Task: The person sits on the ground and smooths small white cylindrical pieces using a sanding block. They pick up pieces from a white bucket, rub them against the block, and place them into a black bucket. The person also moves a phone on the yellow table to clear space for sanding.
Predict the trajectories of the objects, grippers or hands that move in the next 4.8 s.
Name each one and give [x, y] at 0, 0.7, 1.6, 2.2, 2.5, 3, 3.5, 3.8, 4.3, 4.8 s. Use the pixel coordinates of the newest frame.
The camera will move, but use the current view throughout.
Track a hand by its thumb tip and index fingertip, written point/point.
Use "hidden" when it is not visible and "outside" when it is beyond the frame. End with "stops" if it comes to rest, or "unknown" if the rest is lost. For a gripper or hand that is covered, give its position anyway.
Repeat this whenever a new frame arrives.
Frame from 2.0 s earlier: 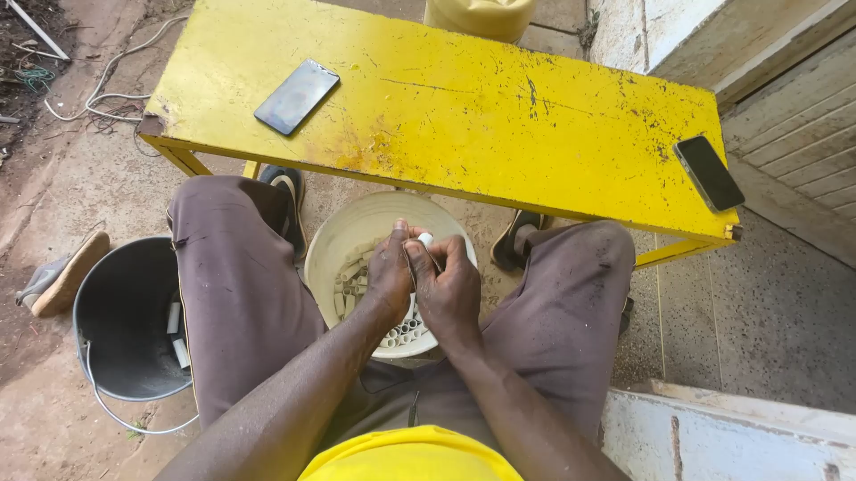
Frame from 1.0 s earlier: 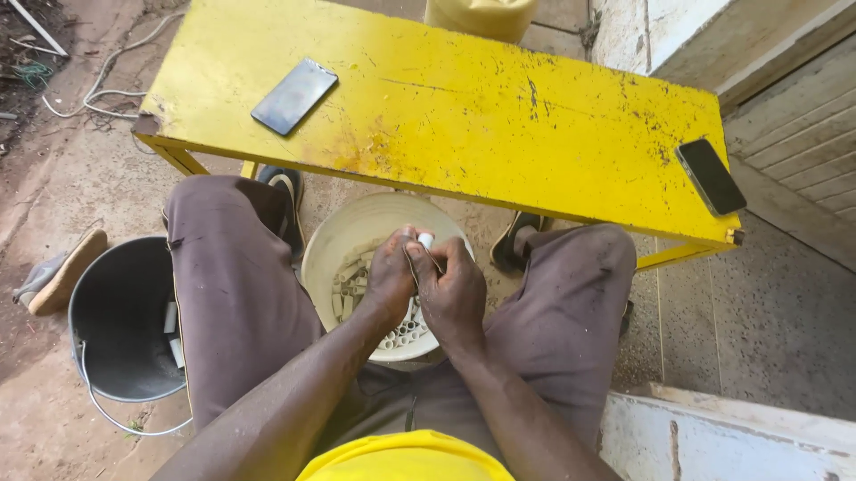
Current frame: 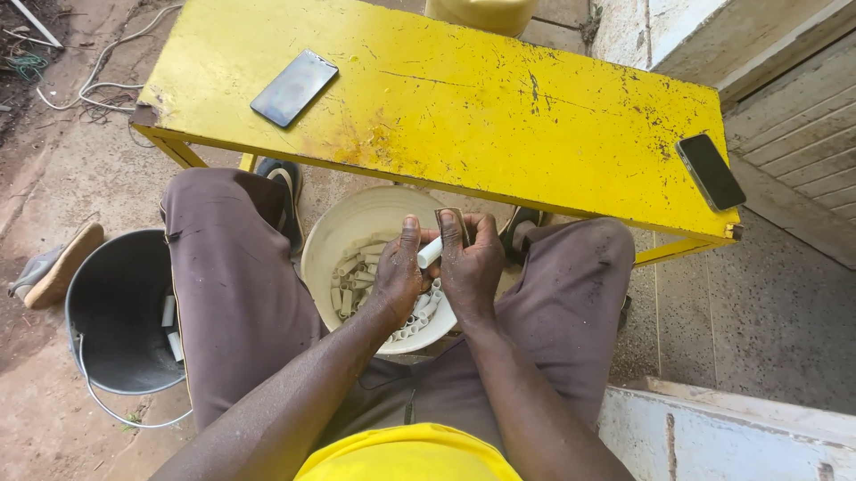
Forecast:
reddish-brown sanding block: [452, 224] [476, 242] [443, 228] [442, 228] [442, 227] [442, 227] [489, 236] [467, 242] [405, 252] [497, 228]
left hand: [408, 218]/[444, 237] [422, 217]/[445, 225] [419, 229]/[436, 246] [427, 236]/[438, 255] [420, 240]/[435, 250] [418, 224]/[435, 244] [422, 219]/[448, 235] [425, 219]/[441, 226] [407, 229]/[425, 246] [426, 220]/[454, 236]
right hand: [445, 212]/[453, 227] [492, 208]/[487, 222] [448, 208]/[455, 225] [411, 238]/[429, 252] [440, 219]/[453, 235] [437, 213]/[449, 229] [506, 193]/[490, 210] [472, 198]/[473, 215] [406, 236]/[428, 249] [510, 186]/[495, 199]

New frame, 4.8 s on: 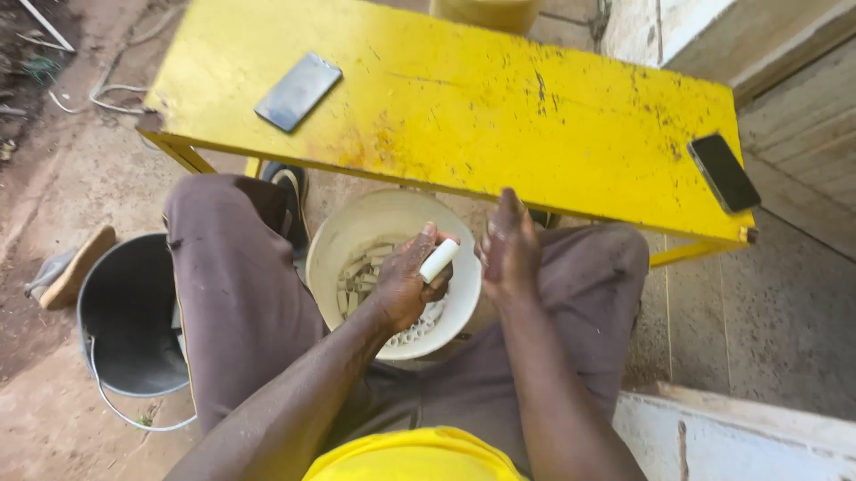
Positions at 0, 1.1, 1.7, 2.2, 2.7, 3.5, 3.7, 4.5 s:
reddish-brown sanding block: [502, 234] [491, 245] [453, 263] [477, 249] [463, 241] [521, 241] [513, 239] [489, 228]
small white cylindrical piece: [439, 259] [447, 262] [430, 248] [450, 254] [450, 256] [460, 272] [446, 257] [464, 275]
left hand: [430, 226]/[458, 242] [454, 244]/[457, 231] [433, 264]/[453, 227] [453, 272]/[465, 232] [452, 272]/[457, 234] [468, 278]/[477, 261] [444, 256]/[469, 247] [463, 277]/[478, 277]
right hand: [515, 192]/[500, 204] [500, 207]/[498, 217] [455, 230]/[463, 237] [487, 211]/[490, 225] [462, 220]/[471, 232] [516, 212]/[506, 217] [501, 217]/[492, 217] [502, 206]/[501, 224]

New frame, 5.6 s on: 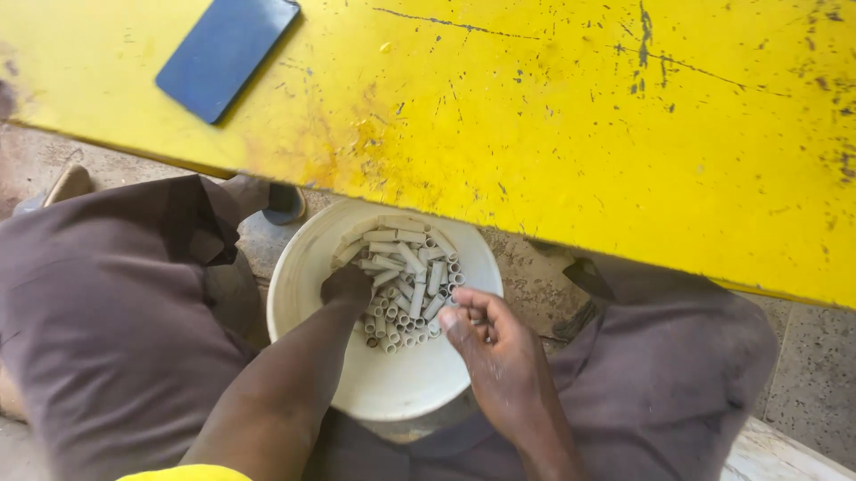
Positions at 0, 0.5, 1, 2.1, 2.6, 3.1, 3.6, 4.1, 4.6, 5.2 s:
reddish-brown sanding block: hidden hidden hidden hidden [396, 293] [399, 326] [404, 338] [410, 352] [484, 304] [475, 322]
small white cylindrical piece: hidden hidden hidden hidden [424, 305] [465, 309] [445, 311] [419, 283] [408, 272] [432, 296]
left hand: [362, 279]/[357, 282] [392, 283]/[384, 289] [399, 279]/[396, 288] [385, 258]/[413, 249] [407, 268]/[444, 262] [404, 284]/[433, 266] [464, 348]/[470, 305] [439, 303]/[446, 271] [424, 281]/[426, 251] [450, 313]/[439, 281]
right hand: [448, 313]/[453, 297] [442, 326]/[447, 310] [431, 328]/[438, 310] [437, 313]/[439, 296] [408, 335]/[426, 314] [463, 340]/[454, 292] [444, 338]/[448, 302] [409, 347]/[420, 329] [488, 322]/[493, 286] [492, 333]/[473, 291]

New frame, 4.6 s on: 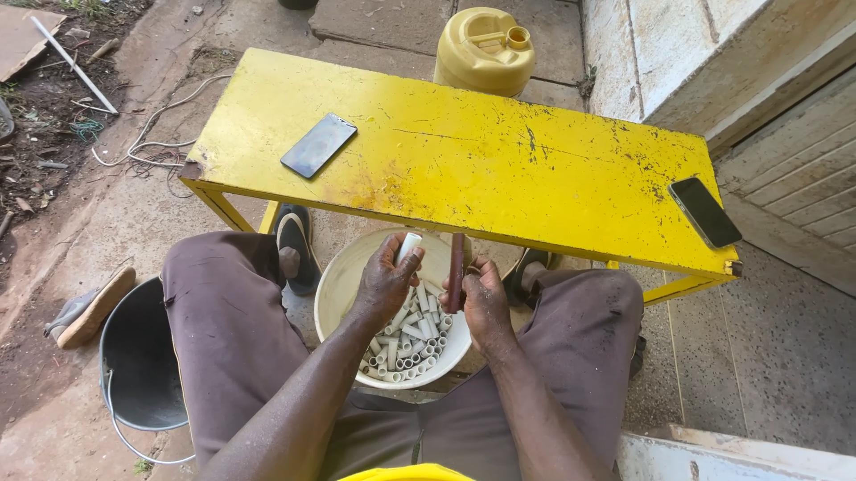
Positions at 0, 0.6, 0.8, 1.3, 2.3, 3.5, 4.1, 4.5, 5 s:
reddish-brown sanding block: [456, 273] [450, 270] [457, 267] [452, 271] [447, 249] [469, 266] [472, 265] [464, 269] [441, 278]
small white cylindrical piece: [408, 249] [423, 257] [425, 258] [439, 278] [445, 271] [403, 248] [406, 241] [336, 215] [171, 350]
left hand: [418, 248]/[417, 239] [435, 262]/[427, 251] [436, 266]/[427, 254] [451, 288]/[443, 270] [441, 262]/[448, 277] [391, 241]/[410, 228] [400, 241]/[409, 235] [339, 214]/[332, 209] [181, 342]/[166, 358]
right hand: [460, 281]/[460, 263] [459, 267]/[447, 257] [447, 282]/[450, 257] [449, 301]/[440, 254] [457, 297]/[439, 235] [466, 287]/[463, 264] [463, 285]/[469, 270] [457, 290]/[463, 275] [437, 293]/[443, 280]

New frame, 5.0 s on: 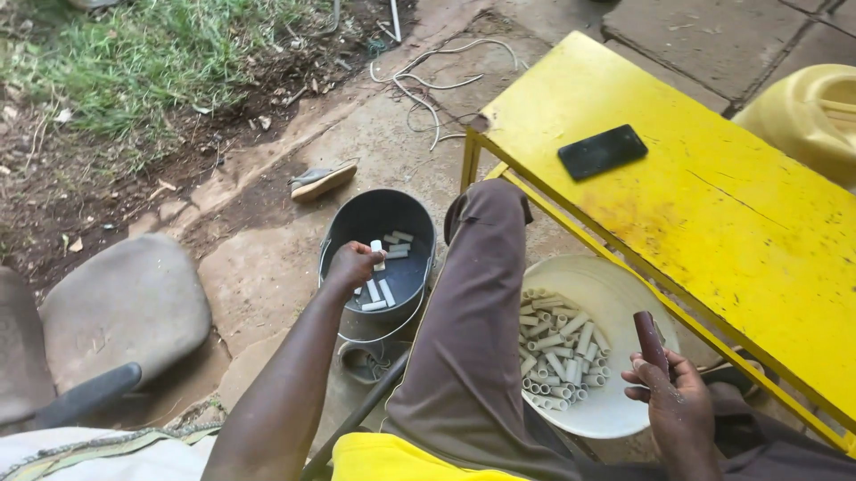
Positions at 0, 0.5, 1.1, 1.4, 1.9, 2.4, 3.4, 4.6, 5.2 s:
reddish-brown sanding block: [651, 347] [642, 346] [648, 347] [642, 338] [658, 344] [647, 334] [633, 331] [658, 333] [593, 283]
left hand: [387, 252]/[372, 258] [385, 254]/[387, 246] [459, 286]/[452, 269] [492, 314]/[506, 255] [597, 176]/[572, 151] [622, 166]/[588, 140] [615, 168]/[591, 127] [656, 359]/[663, 331] [584, 297]/[582, 292]
right hand: [640, 360]/[649, 351] [627, 356]/[638, 349] [635, 358]/[643, 348] [629, 351]/[633, 344] [646, 357]/[647, 347] [637, 346]/[634, 338] [622, 346]/[622, 336] [655, 334]/[650, 334] [529, 346]/[525, 333]

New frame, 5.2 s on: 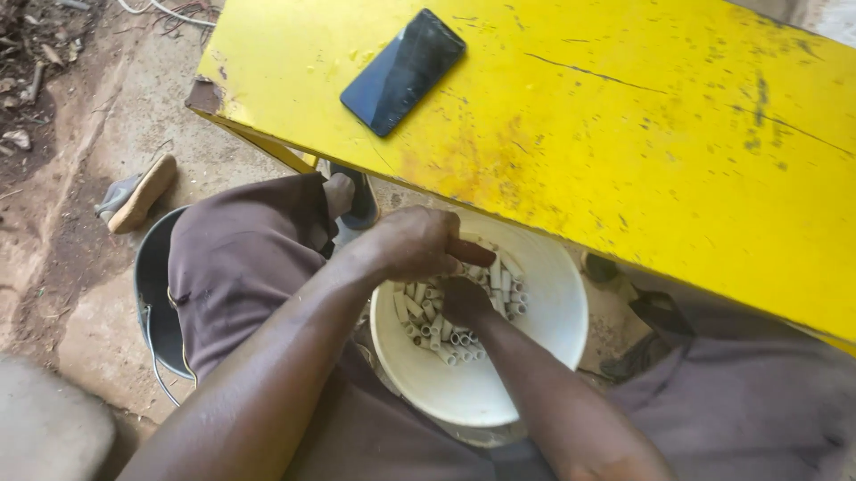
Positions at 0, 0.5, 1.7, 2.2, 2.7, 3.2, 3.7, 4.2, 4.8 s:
reddish-brown sanding block: [465, 251] [475, 255] [575, 231] [577, 200] [564, 199] [536, 187] [539, 191] [540, 190] [523, 205]
small white cylindrical piece: hidden hidden [549, 309] [622, 212] [578, 179] [561, 168] [564, 163] [562, 156] [541, 180]
left hand: [459, 279]/[458, 263] [461, 273]/[460, 264] [554, 252]/[565, 224] [571, 215]/[571, 177] [557, 193]/[552, 175] [515, 229]/[526, 193] [511, 222]/[530, 189] [526, 219]/[528, 191] [515, 194]/[567, 118]
right hand: [445, 301]/[438, 284] [435, 308]/[439, 304] [541, 300]/[539, 288] [625, 221]/[636, 192] [568, 190]/[586, 158] [547, 182]/[560, 143] [555, 172]/[560, 145] [552, 166]/[561, 141] [520, 190]/[529, 165]

